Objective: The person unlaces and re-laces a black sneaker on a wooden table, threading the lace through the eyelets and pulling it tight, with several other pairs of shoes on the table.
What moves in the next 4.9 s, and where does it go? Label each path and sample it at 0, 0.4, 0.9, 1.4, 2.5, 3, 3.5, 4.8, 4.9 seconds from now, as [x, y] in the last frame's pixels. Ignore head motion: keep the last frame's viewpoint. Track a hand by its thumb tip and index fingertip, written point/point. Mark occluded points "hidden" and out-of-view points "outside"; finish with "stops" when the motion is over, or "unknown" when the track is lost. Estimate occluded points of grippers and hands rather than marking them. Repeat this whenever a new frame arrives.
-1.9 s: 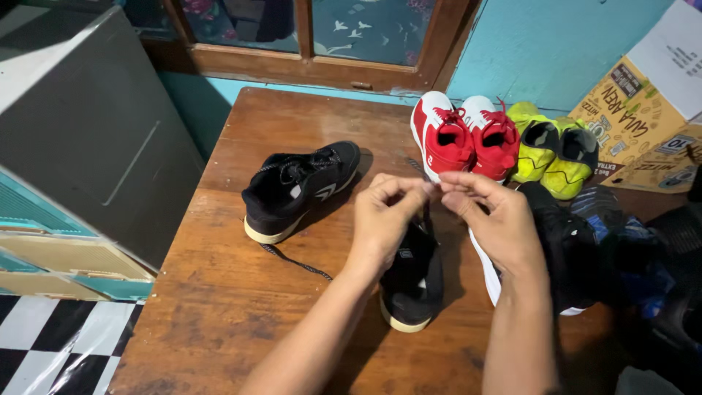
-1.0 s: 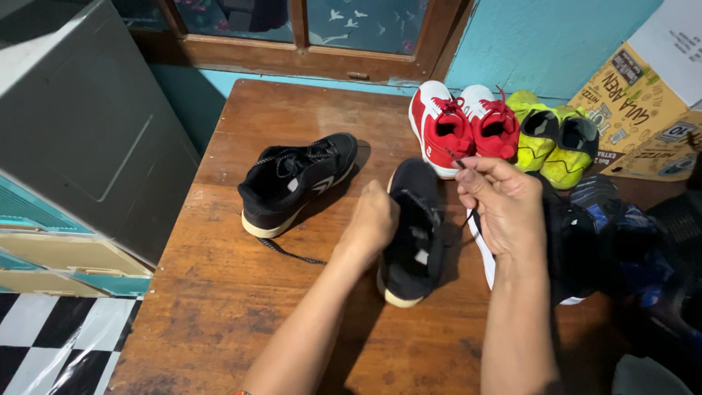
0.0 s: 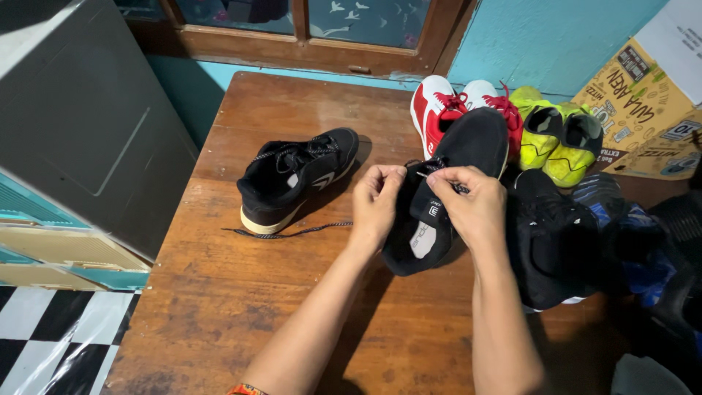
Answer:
black sneaker with cream sole: [437, 200] [435, 207] [425, 227] [423, 239] [423, 236] [421, 233] [451, 212] stops
black speckled shoelace: [433, 172] [429, 175] [416, 186] [416, 205] [422, 202] [414, 203] [410, 198] [430, 219] [431, 221]
left hand: [399, 171]/[403, 173] [412, 180]/[410, 182] [406, 189]/[402, 192] [403, 200]/[407, 193] [405, 208]/[398, 202] [390, 194]/[392, 203] [358, 171]/[357, 176] [410, 242]/[411, 219] [413, 235]/[412, 215]
right hand: [434, 180]/[437, 176] [435, 181]/[438, 179] [424, 197]/[426, 192] [419, 210]/[418, 206] [437, 207]/[429, 196] [464, 187]/[460, 188] [508, 168]/[510, 154] [495, 167]/[496, 149] [495, 167]/[495, 148]

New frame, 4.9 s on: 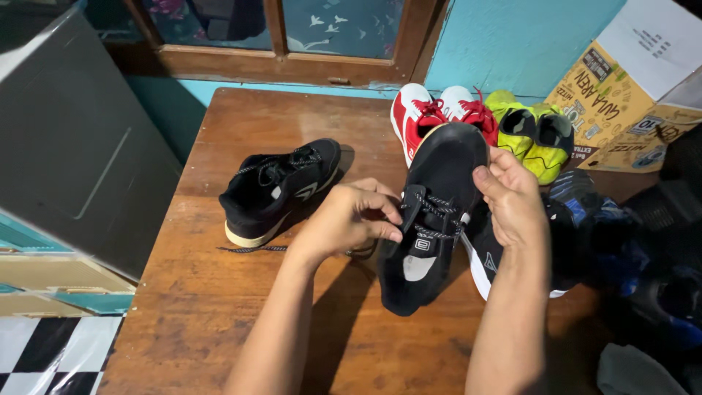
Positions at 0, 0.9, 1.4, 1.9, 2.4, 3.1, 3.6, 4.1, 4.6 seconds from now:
black sneaker with cream sole: [431, 217] [419, 223] [415, 214] [416, 213] [419, 217] [426, 226] [430, 223] [432, 233] [430, 235]
black speckled shoelace: [415, 225] [403, 231] [398, 224] [395, 226] [412, 230] [411, 228] [413, 231] [427, 237] [414, 235]
left hand: [398, 240]/[396, 220] [380, 235]/[380, 231] [375, 232]/[371, 230] [373, 227]/[365, 230] [389, 231]/[380, 220] [385, 229]/[371, 234] [399, 245]/[397, 231] [383, 238]/[380, 237] [394, 249]/[395, 231]
right hand: [475, 169]/[474, 151] [410, 255]/[428, 225] [403, 233]/[405, 224] [399, 236]/[404, 230] [415, 243]/[417, 229] [431, 255]/[427, 230] [414, 239]/[417, 228] [459, 251]/[456, 234] [421, 254]/[423, 236]

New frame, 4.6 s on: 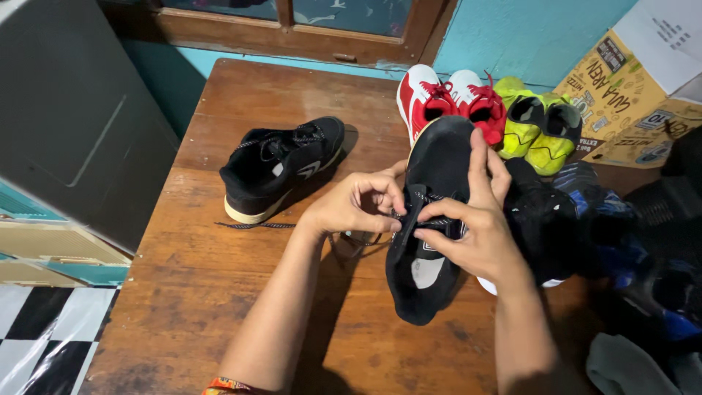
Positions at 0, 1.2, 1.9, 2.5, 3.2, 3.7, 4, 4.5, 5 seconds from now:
black sneaker with cream sole: [431, 219] [425, 211] [432, 229] [432, 215] [428, 201] [428, 209] [429, 204] [426, 212] [428, 219]
black speckled shoelace: [415, 219] [414, 211] [426, 215] [422, 213] [413, 207] [420, 211] [417, 210] [417, 205] [422, 201]
left hand: [394, 232]/[396, 215] [392, 210]/[388, 210] [408, 223]/[401, 218] [387, 208]/[385, 205] [397, 223]/[407, 207] [394, 215]/[394, 211] [394, 218]/[394, 211] [393, 215]/[391, 212] [386, 208]/[384, 208]
right hand: [421, 238]/[424, 220] [415, 224]/[418, 217] [438, 212]/[431, 209] [451, 222]/[447, 201] [422, 218]/[424, 214] [418, 221]/[428, 211] [415, 219]/[417, 210] [434, 206]/[423, 203] [442, 201]/[437, 190]

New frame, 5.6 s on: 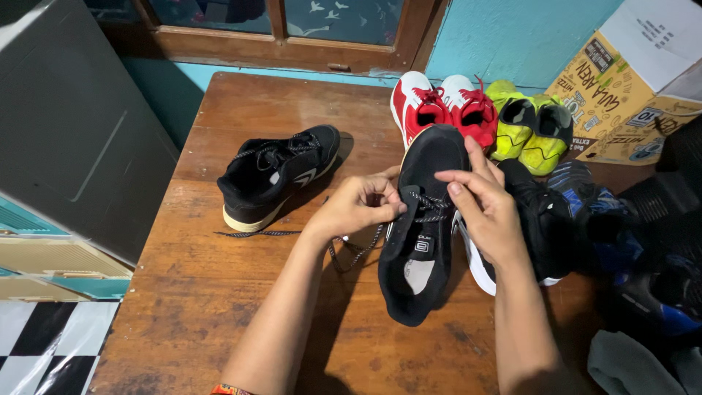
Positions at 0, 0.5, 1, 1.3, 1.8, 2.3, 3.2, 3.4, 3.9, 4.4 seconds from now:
black sneaker with cream sole: [423, 222] [424, 223] [411, 233] [412, 239] [406, 252] stops
black speckled shoelace: [422, 208] [421, 207] [400, 204] [389, 207] [379, 218] [401, 188] [435, 176] [428, 176] [408, 187] [417, 183]
left hand: [402, 211]/[396, 209] [396, 204]/[387, 210] [392, 196]/[379, 197] [388, 176]/[385, 179] [387, 163]/[395, 151] [399, 191]/[395, 188] [403, 199]/[393, 172] [425, 195]/[417, 186] [387, 201]/[374, 194] [384, 187]/[379, 173]
right hand: [449, 189]/[440, 177] [442, 191]/[433, 175] [418, 218]/[411, 193] [419, 219]/[415, 196] [391, 219]/[390, 209] [409, 189]/[394, 174] [452, 164]/[448, 160] [428, 169]/[421, 159] [459, 164]/[455, 163] [477, 159]/[474, 154]

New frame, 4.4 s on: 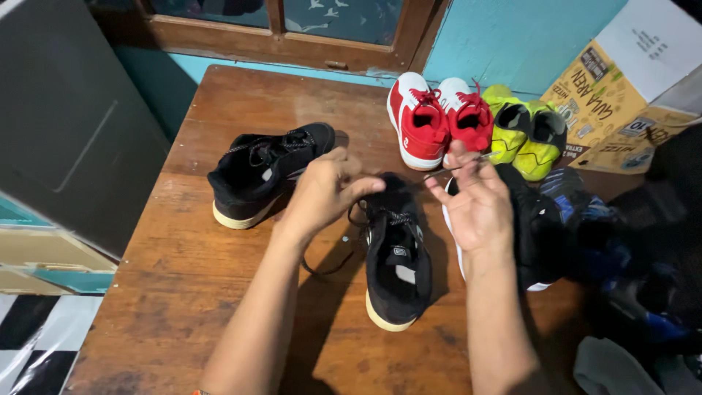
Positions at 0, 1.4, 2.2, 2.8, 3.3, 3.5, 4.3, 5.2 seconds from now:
black sneaker with cream sole: [396, 252] [407, 258] [405, 259] [406, 257] [405, 258] [404, 257] [414, 245] [383, 223]
black speckled shoelace: [411, 184] [407, 239] [407, 235] [410, 234] [415, 226] [417, 225] [422, 218] [398, 211]
left hand: [378, 188]/[374, 173] [412, 237]/[408, 230] [408, 236]/[405, 230] [412, 234]/[406, 231] [413, 231]/[408, 231] [415, 230]/[408, 231] [392, 193]/[375, 176] [360, 150]/[354, 162]
right hand: [472, 162]/[469, 157] [436, 235]/[425, 224] [436, 235]/[425, 224] [429, 236]/[420, 224] [423, 231]/[418, 228] [426, 222]/[421, 225] [449, 227]/[448, 224] [432, 217]/[432, 211]

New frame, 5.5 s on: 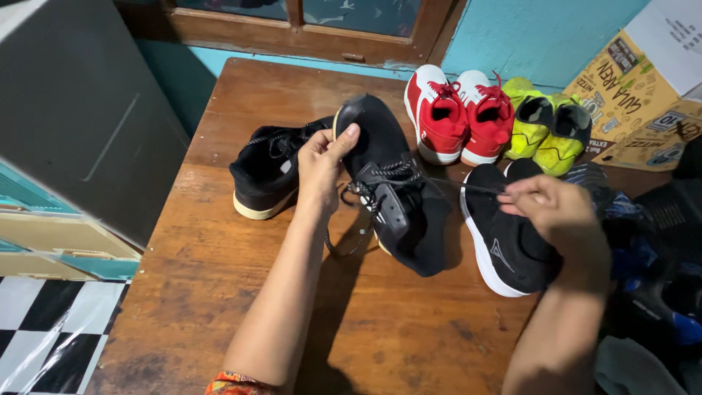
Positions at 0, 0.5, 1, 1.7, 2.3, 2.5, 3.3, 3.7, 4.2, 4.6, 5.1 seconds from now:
black sneaker with cream sole: [392, 187] [416, 199] [390, 183] [405, 188] [400, 182] [404, 187] [405, 188] [418, 188] [416, 185] [408, 181] [409, 180]
black speckled shoelace: [428, 180] [429, 198] [426, 193] [416, 193] [429, 196] [411, 192] [411, 192] [423, 193] [417, 192] [412, 186] [411, 184]
left hand: [354, 130]/[350, 136] [403, 162]/[394, 134] [371, 140]/[364, 105] [394, 154]/[394, 120] [385, 144]/[385, 117] [390, 149]/[388, 122] [388, 149]/[387, 130] [407, 187]/[390, 173] [397, 204]/[384, 189] [389, 196]/[377, 181] [390, 195]/[391, 171]
right hand: [516, 193]/[510, 190] [450, 220]/[451, 203] [523, 207]/[510, 203] [451, 222]/[453, 208] [468, 228]/[469, 220] [447, 213]/[450, 193] [448, 196]/[456, 160] [444, 176]/[457, 149] [440, 203]/[448, 198] [439, 207]/[442, 201] [439, 207]/[441, 203]

